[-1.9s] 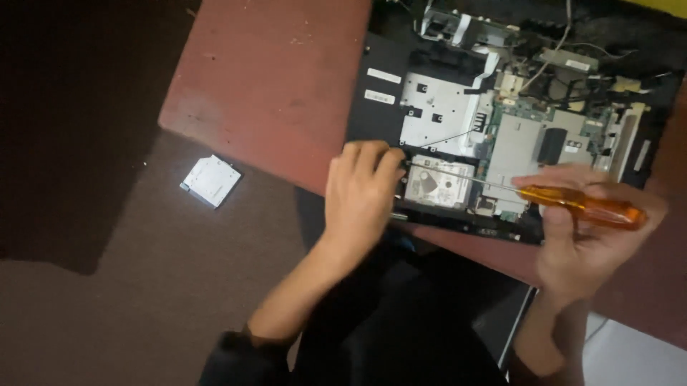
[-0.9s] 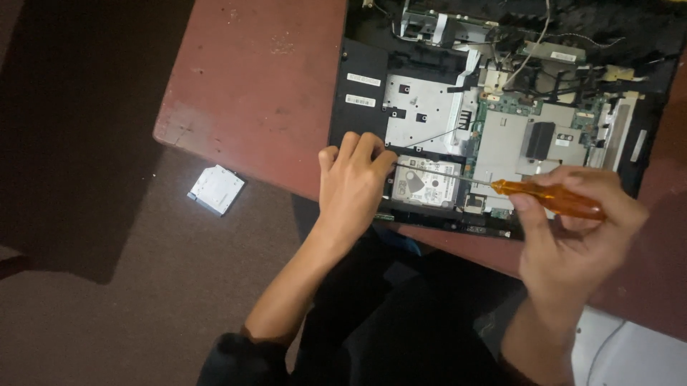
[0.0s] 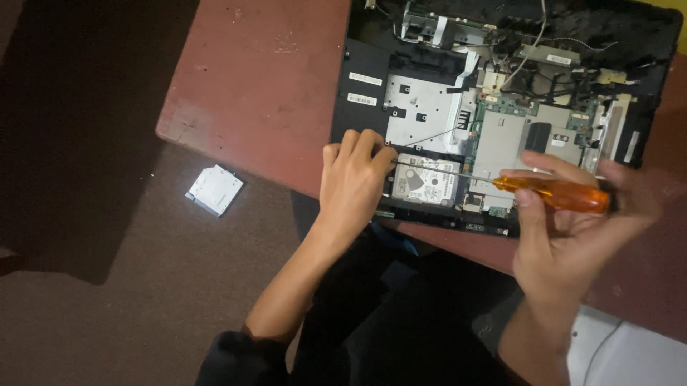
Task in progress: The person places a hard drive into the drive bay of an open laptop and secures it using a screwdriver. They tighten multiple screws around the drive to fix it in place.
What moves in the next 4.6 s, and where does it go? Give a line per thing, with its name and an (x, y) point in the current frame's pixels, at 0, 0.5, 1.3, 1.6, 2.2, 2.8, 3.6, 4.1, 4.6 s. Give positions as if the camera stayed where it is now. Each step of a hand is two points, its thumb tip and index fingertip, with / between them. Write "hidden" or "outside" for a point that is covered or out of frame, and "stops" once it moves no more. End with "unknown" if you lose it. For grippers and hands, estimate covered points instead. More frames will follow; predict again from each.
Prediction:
orange-handled screwdriver: (515, 184) (513, 193) (504, 203) (513, 202) (532, 197) (546, 201) (507, 211) (496, 196) (492, 189)
left hand: (383, 159)/(388, 160) (372, 161)/(389, 162) (375, 161)/(388, 163) (390, 159)/(389, 161) (379, 154)/(378, 150) (388, 177)/(386, 174) (388, 173)/(386, 176) (385, 181)/(392, 172) (377, 180)/(390, 172)
right hand: (527, 180)/(593, 172) (523, 205)/(572, 196) (518, 218)/(562, 212) (533, 216)/(582, 209) (553, 208)/(620, 201) (579, 208)/(646, 194) (525, 227)/(567, 204) (509, 208)/(549, 185) (501, 198)/(548, 177)

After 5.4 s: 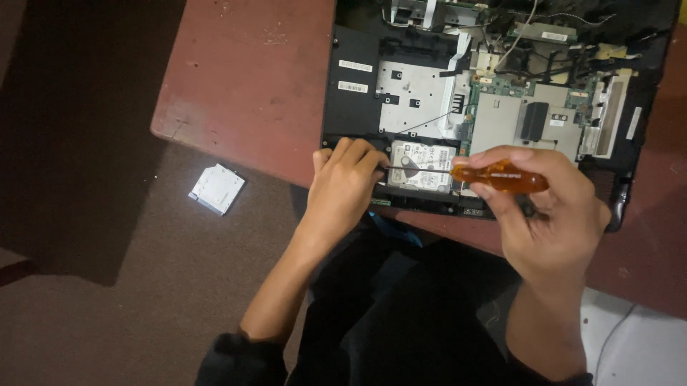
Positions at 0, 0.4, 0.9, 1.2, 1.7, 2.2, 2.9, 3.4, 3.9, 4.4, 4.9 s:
orange-handled screwdriver: (472, 175) (470, 174) (470, 181) (470, 170) (445, 167) (451, 172) (453, 182) (449, 164) (442, 168) (439, 170) (437, 176)
left hand: (373, 171)/(383, 165) (374, 172)/(383, 166) (378, 171)/(380, 164) (380, 166)/(380, 166) (375, 170)/(380, 165) (335, 167)/(334, 172) (383, 207)/(326, 165) (383, 204)/(322, 165) (383, 204)/(323, 167) stops
right hand: (484, 182)/(516, 154) (476, 183)/(509, 155) (470, 192)/(519, 166) (475, 172)/(522, 148) (433, 177)/(456, 130) (453, 187)/(479, 140) (442, 185)/(481, 158) (451, 162)/(498, 128) (448, 161)/(483, 143) (452, 171)/(487, 143) (451, 178)/(484, 148)

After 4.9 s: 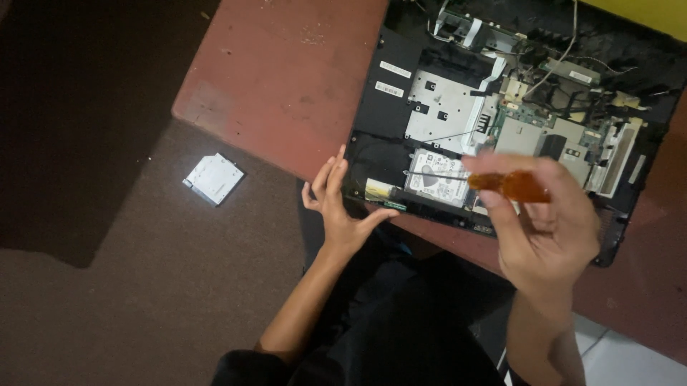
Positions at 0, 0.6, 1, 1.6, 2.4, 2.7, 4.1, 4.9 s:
orange-handled screwdriver: (483, 182) (482, 188) (492, 182) (482, 189) (494, 194) (498, 185) (508, 209) (511, 205)
right hand: (489, 188)/(546, 160) (471, 186)/(523, 169) (495, 184)/(570, 160) (478, 193)/(541, 167) (463, 196)/(524, 168) (469, 187)/(541, 143) (500, 215)/(519, 169) (496, 202)/(531, 161)

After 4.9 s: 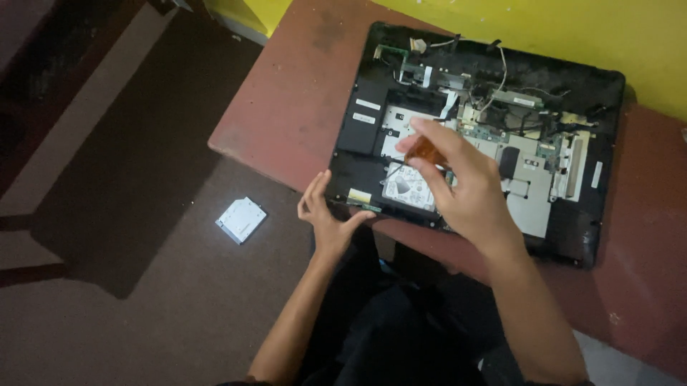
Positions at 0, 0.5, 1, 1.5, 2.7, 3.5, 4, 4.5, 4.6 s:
orange-handled screwdriver: (414, 155) (425, 155) (412, 152) (406, 149) (428, 162) (418, 162) (418, 166) (421, 160) (417, 165)
right hand: (410, 159)/(411, 116) (413, 160)/(436, 115) (409, 165)/(422, 117) (408, 156)/(408, 123) (415, 165)/(456, 133) (407, 163)/(445, 140) (426, 175)/(446, 142) (430, 170)/(453, 125) (433, 175)/(444, 132)

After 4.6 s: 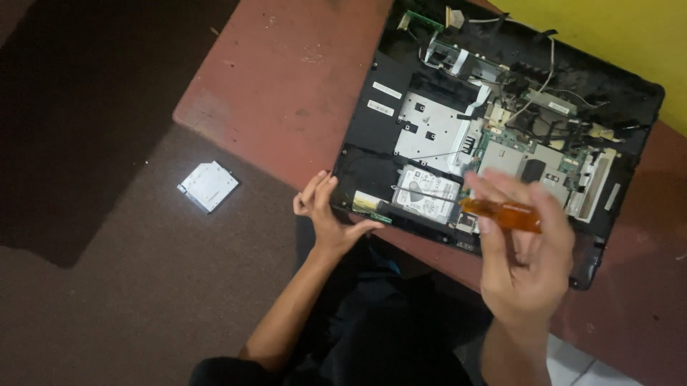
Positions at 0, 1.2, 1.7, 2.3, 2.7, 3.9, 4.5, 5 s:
orange-handled screwdriver: (474, 206) (470, 199) (470, 209) (473, 208) (460, 206) (483, 199) (463, 192) (554, 257)
right hand: (485, 215)/(532, 184) (468, 204)/(522, 175) (453, 206)/(515, 200) (450, 203)/(523, 195) (456, 217)/(498, 189) (446, 193)/(526, 179) (433, 187)/(466, 186) (547, 245)/(628, 256)

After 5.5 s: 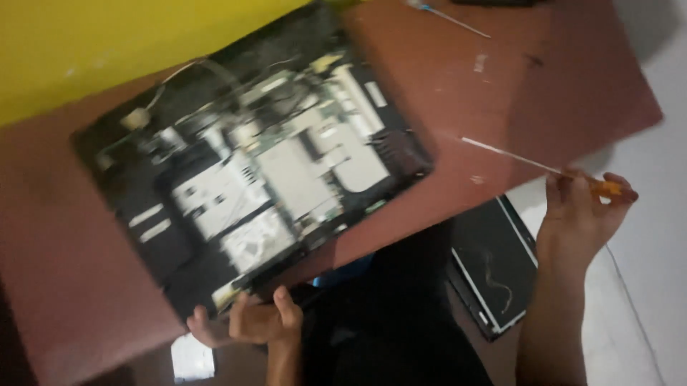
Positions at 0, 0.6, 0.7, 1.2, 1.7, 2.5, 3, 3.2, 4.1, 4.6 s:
orange-handled screwdriver: (569, 176) (616, 178) (619, 177) (618, 143) (601, 134) (592, 136) hidden hidden (340, 173) (328, 190)
left hand: (277, 293)/(244, 299) (360, 252)/(348, 246) (364, 251)/(352, 245) (484, 172)/(482, 166) (509, 135)/(512, 125) (513, 124)/(505, 131) (353, 216)/(355, 207) (297, 261)/(295, 252) (208, 303)/(194, 308) (212, 305)/(183, 333)
right hand: (573, 177)/(606, 182) (625, 177)/(649, 195) (629, 178)/(651, 195) (626, 151)/(637, 168) (611, 143)/(632, 158) (603, 142)/(618, 161) unknown

